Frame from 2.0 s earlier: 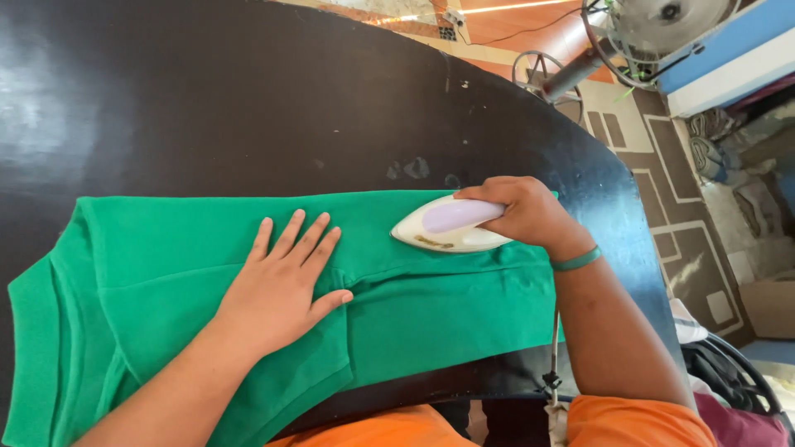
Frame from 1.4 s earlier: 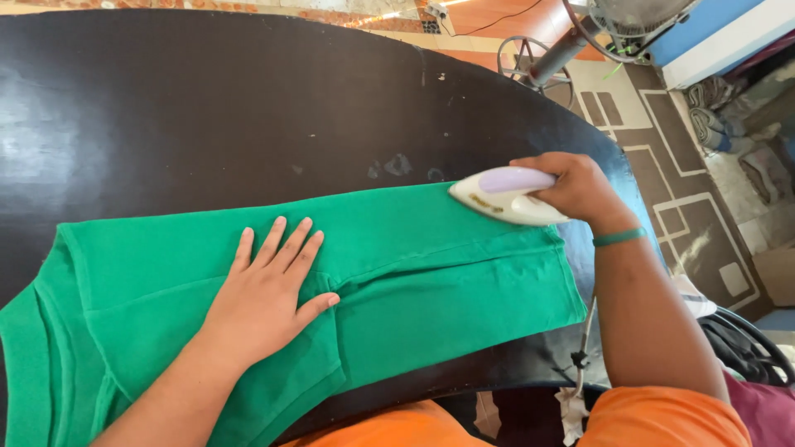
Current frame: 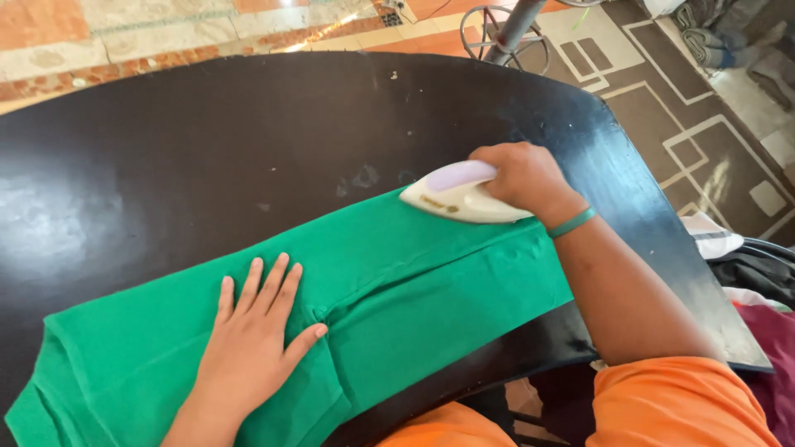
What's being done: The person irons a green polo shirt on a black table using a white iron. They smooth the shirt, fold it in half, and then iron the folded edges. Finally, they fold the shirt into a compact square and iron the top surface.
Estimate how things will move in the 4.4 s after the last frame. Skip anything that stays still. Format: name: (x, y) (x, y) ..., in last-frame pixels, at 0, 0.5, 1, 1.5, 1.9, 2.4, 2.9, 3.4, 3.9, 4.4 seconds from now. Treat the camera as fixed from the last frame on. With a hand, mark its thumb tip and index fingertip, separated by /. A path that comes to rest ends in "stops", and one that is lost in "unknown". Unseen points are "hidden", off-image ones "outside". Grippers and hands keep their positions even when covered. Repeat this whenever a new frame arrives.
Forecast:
white and lilac iron: (465, 195) (517, 153) (487, 181) (474, 183) (442, 212) (367, 239) (306, 255) (256, 261) (203, 286) (165, 309)
left hand: (322, 329)/(297, 267) (321, 327)/(296, 268) (318, 333)/(293, 267) (144, 328)/(157, 307) (73, 340)/(81, 314) (65, 342)/(69, 314) (63, 336)/(67, 308) (55, 336)/(60, 305) (36, 334)/(52, 304) (44, 322)/(54, 298)
right hand: (491, 182)/(471, 166) (544, 140)/(532, 130) (496, 169)/(483, 148) (481, 175)/(472, 149) (449, 202)/(437, 177) (378, 228)/(361, 197) (308, 240)/(289, 207) (260, 245)/(232, 216) (204, 275)/(172, 240) (157, 301)/(122, 262)

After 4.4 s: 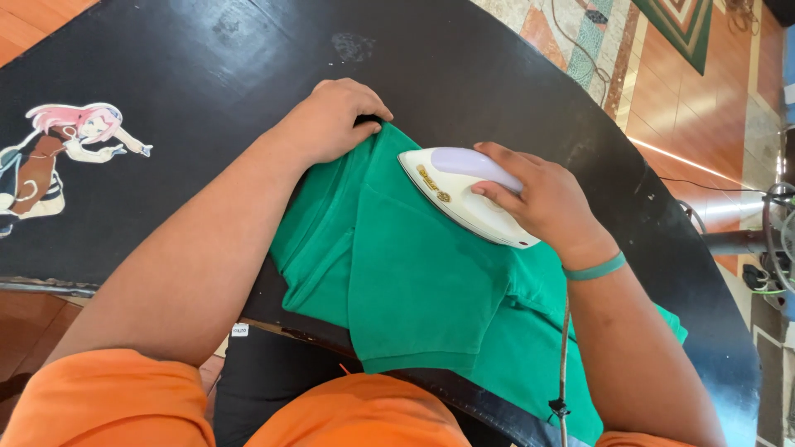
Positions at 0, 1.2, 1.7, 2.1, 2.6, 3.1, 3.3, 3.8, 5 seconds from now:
white and lilac iron: (467, 195) (457, 196) (460, 189) (462, 185) (477, 179) (546, 226) (582, 256) (646, 317) (649, 322)
left hand: (377, 125)/(392, 118) (378, 117)/(381, 117) (379, 118)/(381, 113) (377, 117)/(379, 114) (375, 116)/(380, 108) (376, 120)/(379, 112) (374, 120)/(377, 111) (383, 122)/(387, 117) (381, 162)/(395, 150)
right hand: (478, 188)/(480, 146) (464, 198)/(459, 152) (463, 184)/(461, 141) (463, 180)/(463, 135) (476, 170)/(478, 129) (549, 219)/(556, 182) (588, 254)/(596, 218) (658, 320)/(656, 287) (668, 307)/(654, 289)

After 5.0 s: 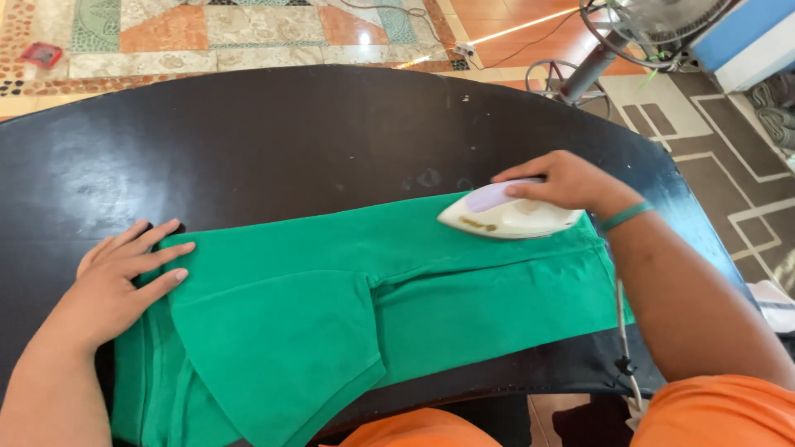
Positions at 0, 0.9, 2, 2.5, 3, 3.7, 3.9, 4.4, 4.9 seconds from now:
white and lilac iron: (509, 211) (531, 194) (364, 216) (301, 222) (262, 233) (302, 226) (344, 214) (379, 203) (441, 223)
left hand: (182, 272)/(196, 248) (181, 270)/(191, 246) (179, 269)/(188, 245) (168, 256)/(176, 232) (154, 244)/(156, 226) (139, 253)/(163, 241) (141, 250)/(167, 246) (167, 259)/(152, 262) (154, 254)/(170, 242)
right hand: (508, 190)/(496, 181) (532, 170)/(527, 162) (352, 191)/(344, 181) (275, 196)/(273, 183) (226, 208)/(229, 193) (265, 205)/(270, 193) (319, 191)/(320, 180) (381, 175)/(371, 160) (434, 203)/(427, 185)

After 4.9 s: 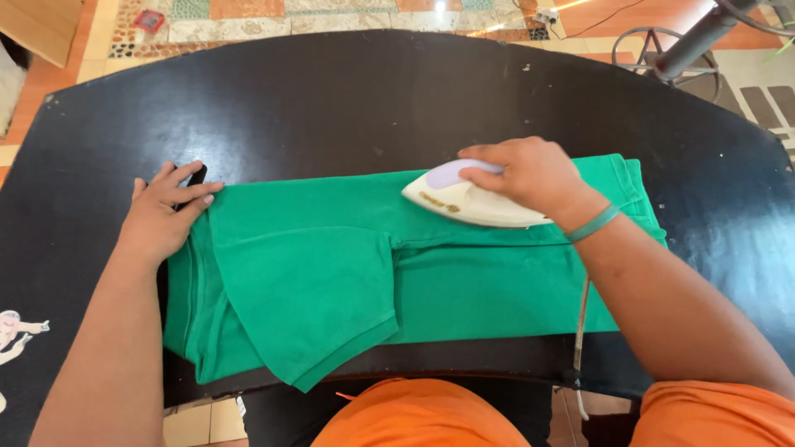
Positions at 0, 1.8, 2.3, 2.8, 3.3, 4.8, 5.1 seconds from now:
white and lilac iron: (475, 195) (792, 210) outside (781, 224) stops
green polo shirt: (404, 261) (404, 261) (404, 261) (404, 261) (414, 247) (437, 248) (439, 245)
right hand: (467, 172)/(465, 154) outside outside (699, 300)/(703, 266) (398, 347)/(381, 322) (356, 247)/(344, 234) (347, 282)/(328, 251)

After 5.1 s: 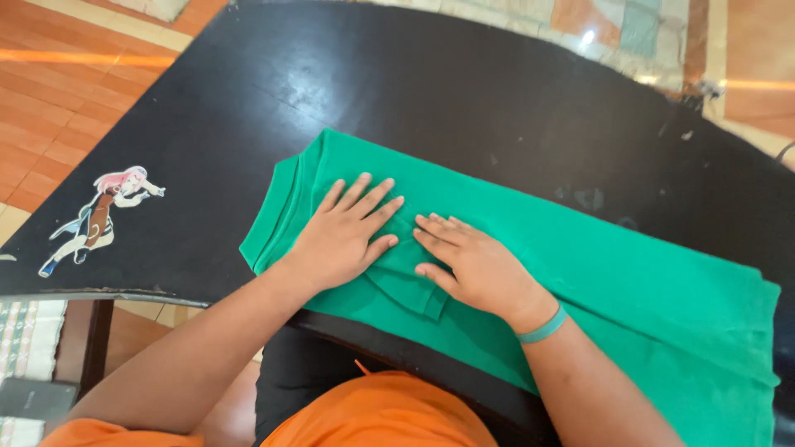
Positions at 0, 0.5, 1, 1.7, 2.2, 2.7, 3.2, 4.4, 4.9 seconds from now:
green polo shirt: (509, 273) (506, 262) (504, 256) (443, 237) (427, 255) (487, 289) (439, 259) (440, 264) (448, 260)
left hand: (396, 240)/(399, 201) (346, 189)/(366, 163) (378, 245)/(378, 203) (371, 165)/(370, 158) (680, 282)/(718, 300) (678, 303)/(715, 309) (682, 317)/(687, 301) (700, 307)/(721, 308) (677, 300)/(711, 315)
right hand: (419, 270)/(413, 233) (576, 283)/(580, 235) (694, 310)/(726, 286) (698, 329)/(724, 303) (734, 365)/(736, 370) (694, 351)/(718, 363) (707, 364)/(720, 380) (715, 354)/(721, 379) (703, 361)/(724, 367)

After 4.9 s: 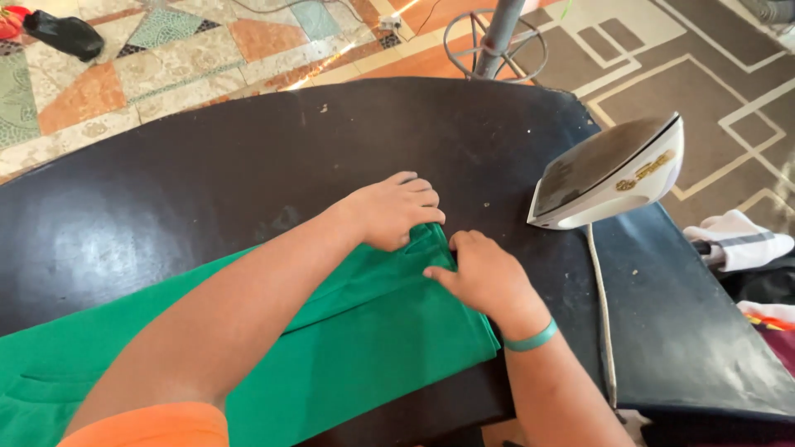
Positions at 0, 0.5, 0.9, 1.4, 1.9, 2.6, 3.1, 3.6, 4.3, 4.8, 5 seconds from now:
green polo shirt: (261, 341) (209, 380) (149, 399) (111, 409) (89, 428) (125, 401) (128, 403) (120, 409) (123, 406) (140, 406) (143, 408)
left hand: (405, 231)/(433, 220) (402, 230)/(414, 229) (288, 239)/(307, 238) (178, 303)/(195, 300) (165, 310)/(178, 302) (194, 296)/(176, 288) (178, 278)/(176, 289) (226, 349)/(217, 306) (364, 446)/(329, 370) (363, 445)/(367, 441) outside
right hand: (431, 272)/(453, 257) (410, 273)/(420, 253) (306, 289)/(313, 251) (189, 366)/(198, 329) (215, 361)/(198, 343) (244, 300)/(250, 248) (244, 302)/(252, 249) (244, 302)/(254, 246) (262, 285)/(264, 230) (305, 246)/(318, 242) (303, 247)/(322, 246)

